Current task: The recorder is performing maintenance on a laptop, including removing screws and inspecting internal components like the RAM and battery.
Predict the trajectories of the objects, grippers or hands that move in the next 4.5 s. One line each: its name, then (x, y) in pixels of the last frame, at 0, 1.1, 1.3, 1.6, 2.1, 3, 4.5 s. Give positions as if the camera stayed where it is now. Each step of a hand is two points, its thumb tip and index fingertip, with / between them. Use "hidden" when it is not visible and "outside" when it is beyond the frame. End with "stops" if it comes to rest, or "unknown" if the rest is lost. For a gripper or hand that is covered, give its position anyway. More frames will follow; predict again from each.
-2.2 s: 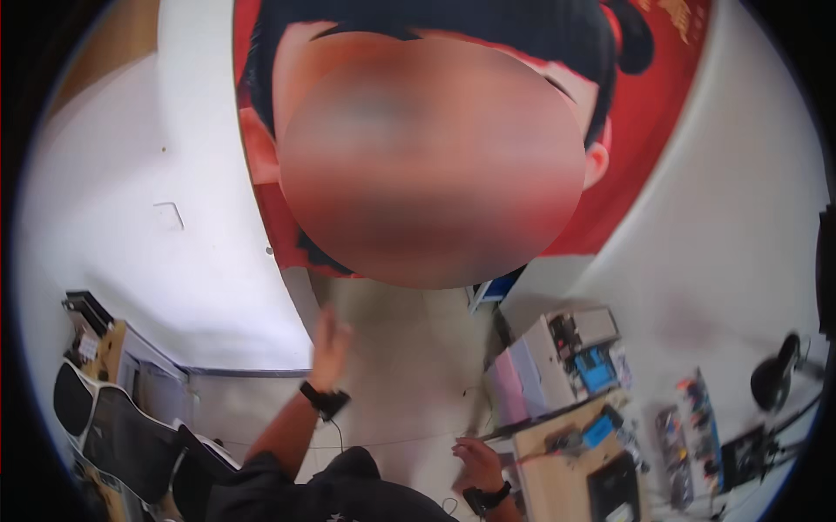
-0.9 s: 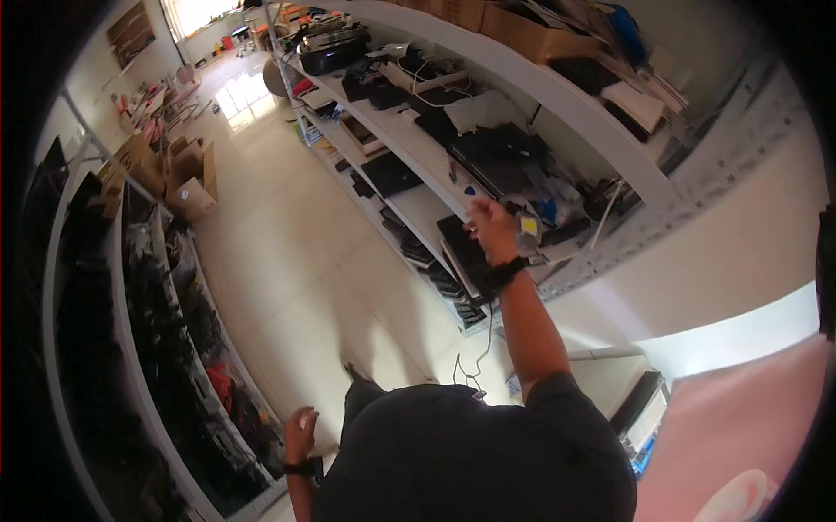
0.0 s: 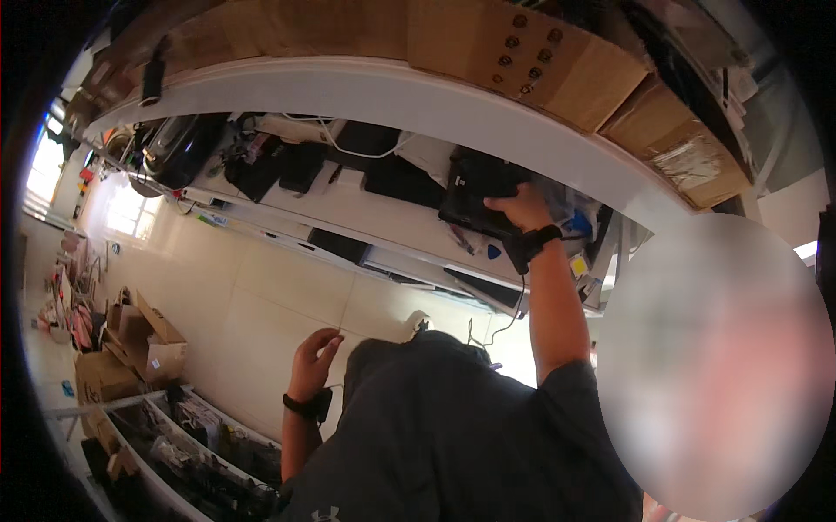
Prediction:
black laptop battery: (486, 183) (485, 343) (500, 389) (542, 456) (575, 511) (579, 468) (564, 398)
left hand: (335, 340)/(336, 333) (460, 296)/(460, 299) (485, 325)/(483, 327) (520, 385)/(526, 385) (551, 443)/(552, 441) (564, 426)/(565, 419) (496, 388)/(480, 377)
right hand: (485, 195)/(511, 173) (396, 360)/(440, 330) (398, 392)/(453, 359) (428, 450)/(485, 413) (467, 498)/(517, 462) (493, 469)/(540, 439) (503, 445)/(524, 407)

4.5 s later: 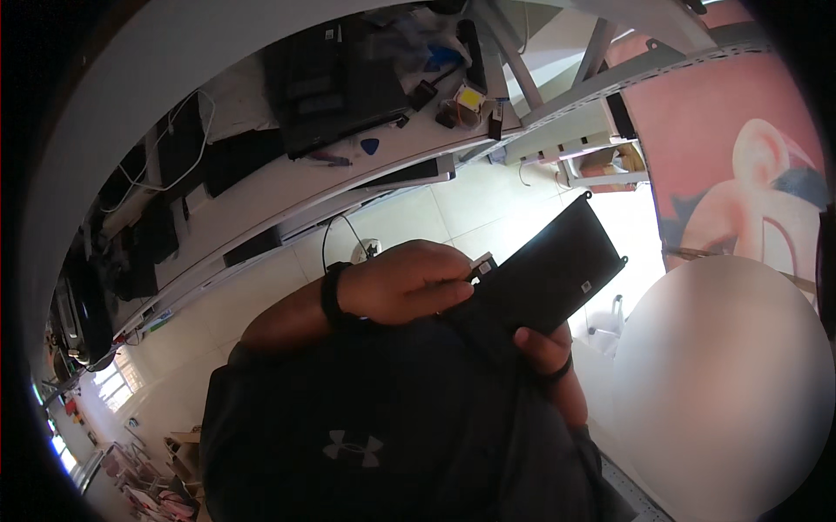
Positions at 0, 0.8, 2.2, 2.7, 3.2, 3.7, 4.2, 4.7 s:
black laptop battery: (546, 278) (536, 278) (538, 305) (630, 298) (654, 330) (696, 295) (724, 287) (735, 275)
red cartoon door curtain: (731, 248) (731, 248) (731, 248) (731, 248) (752, 311) (790, 170) (770, 177) hidden
left hand: (466, 296)/(443, 293) (470, 294)/(447, 293) (313, 72)/(291, 82) (528, 221)/(517, 222) (715, 328)/(714, 324) (777, 186)/(786, 175) (752, 186)/(759, 179) (737, 265)/(730, 271)
right hand: (515, 340)/(511, 284) (504, 333)/(509, 285) (549, 332)/(553, 291) (616, 328)/(618, 292) (643, 339)/(642, 329) (692, 297)/(686, 296) (723, 291)/(721, 285) (733, 281)/(732, 276)

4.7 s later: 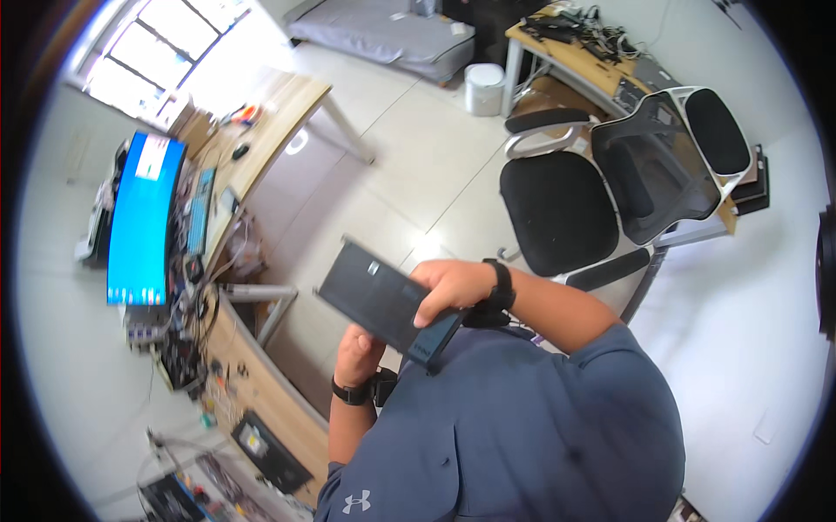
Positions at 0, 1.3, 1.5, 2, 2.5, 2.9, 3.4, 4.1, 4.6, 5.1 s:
black laptop battery: (389, 303) (412, 150) (433, 155) (444, 166) (447, 138) (503, 100) (554, 83) (616, 80) (604, 70) (609, 54)
black mesh office chair: (594, 196) (548, 184) (560, 171) (587, 144) (593, 188) stops
left hand: (362, 335)/(388, 308) (411, 151)/(422, 153) (433, 153)/(442, 156) (449, 167)/(449, 167) (443, 145)/(447, 141) (481, 110)/(485, 106) (535, 89)/(533, 84) (601, 78)/(610, 85) (583, 66)/(588, 69) (594, 47)/(598, 54)
right hand: (420, 325)/(405, 322) (547, 181)/(540, 176) (559, 162)/(552, 160) (585, 126)/(576, 122) (562, 106)/(561, 109) (571, 84)/(563, 80) (626, 90)/(620, 82) (716, 136)/(714, 128) (727, 144)/(727, 143) (742, 198)/(741, 198)

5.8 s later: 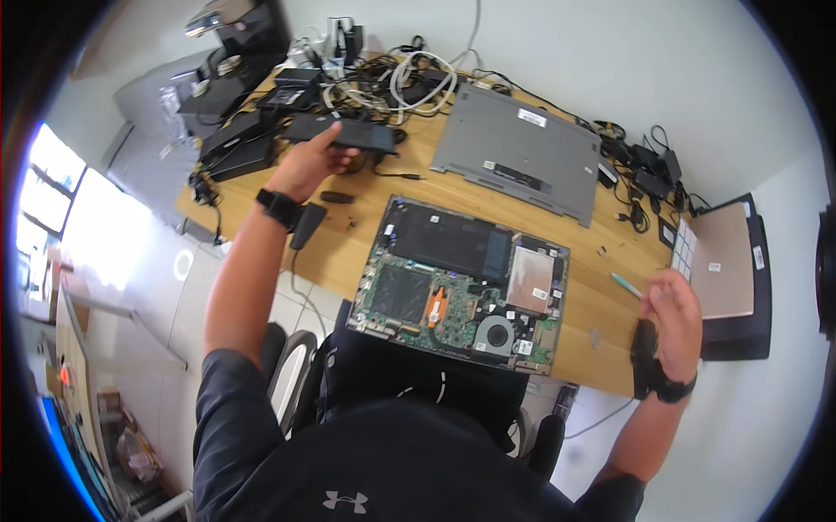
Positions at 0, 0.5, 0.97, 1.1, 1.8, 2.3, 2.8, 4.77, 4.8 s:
black laptop battery: (342, 133) (351, 140) (358, 147) stops
gray laptop bottom cover: (519, 151) (519, 151) (519, 151) (519, 151) (534, 137) (521, 137) (534, 145) (509, 153) (509, 153)
red and black electric screwdriver: hidden hidden hidden hidden hidden (598, 178) (582, 176) (641, 175) (641, 177)
left hand: (336, 124)/(349, 141) (309, 127)/(329, 160) (316, 135)/(332, 170) (327, 126)/(344, 163) (430, 100)/(433, 120) (439, 98)/(456, 116) (425, 95)/(437, 106) (471, 325)/(495, 264) (470, 327)/(493, 265)
right hand: (655, 287)/(649, 281) (705, 239)/(699, 240) (684, 279)/(678, 283) (647, 246)/(642, 248) (616, 165)/(614, 153) (621, 172)/(609, 154) (584, 190)/(594, 176) (716, 152)/(684, 130) (716, 152)/(684, 130)

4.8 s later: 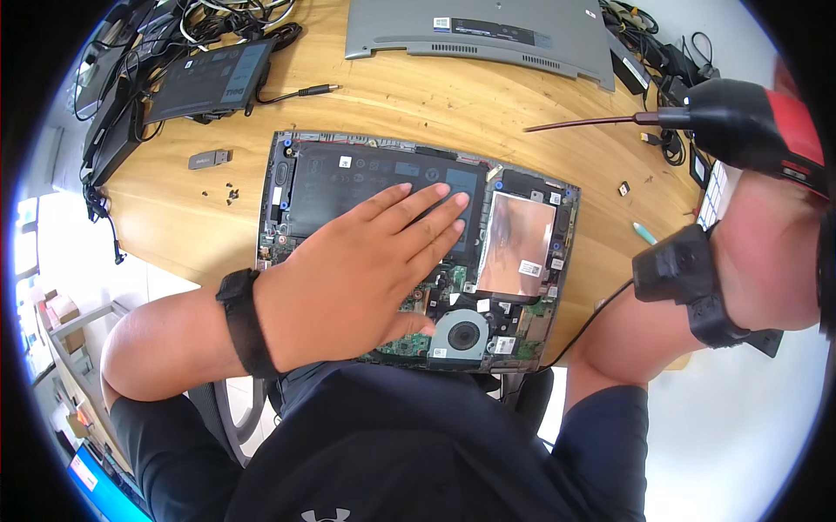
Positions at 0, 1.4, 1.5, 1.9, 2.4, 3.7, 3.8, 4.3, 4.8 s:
red and black electric screwdriver: (738, 129) (638, 66) (637, 63) (641, 86) (656, 95) (653, 96) (653, 89) (678, 102) (675, 376)
left hand: (423, 325)/(455, 224) (328, 313)/(324, 217) (331, 316)/(323, 217) (321, 293)/(324, 209) (422, 155)/(433, 123) (487, 160)/(475, 151) (484, 161)/(471, 150) (483, 154)/(473, 147) (491, 152)/(472, 142)

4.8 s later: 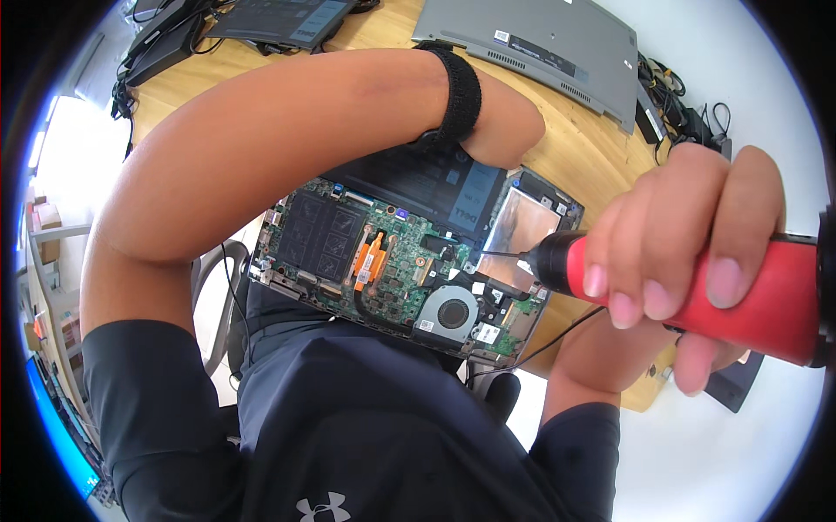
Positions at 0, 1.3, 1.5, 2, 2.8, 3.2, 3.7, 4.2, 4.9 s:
red and black electric screwdriver: (679, 284) (674, 315) (674, 315) (674, 315) (651, 311) (654, 316) (667, 323) (705, 269) (734, 163)
left hand: (511, 157)/(496, 146) (497, 162)/(485, 155) (489, 162)/(485, 159) (486, 163)/(488, 161) (498, 171)/(503, 166) (519, 176)/(517, 163) (472, 232)/(478, 222) (482, 200)/(480, 189) (475, 117)/(479, 106)
right hand: (625, 391)/(675, 223) (615, 420)/(665, 339) unknown

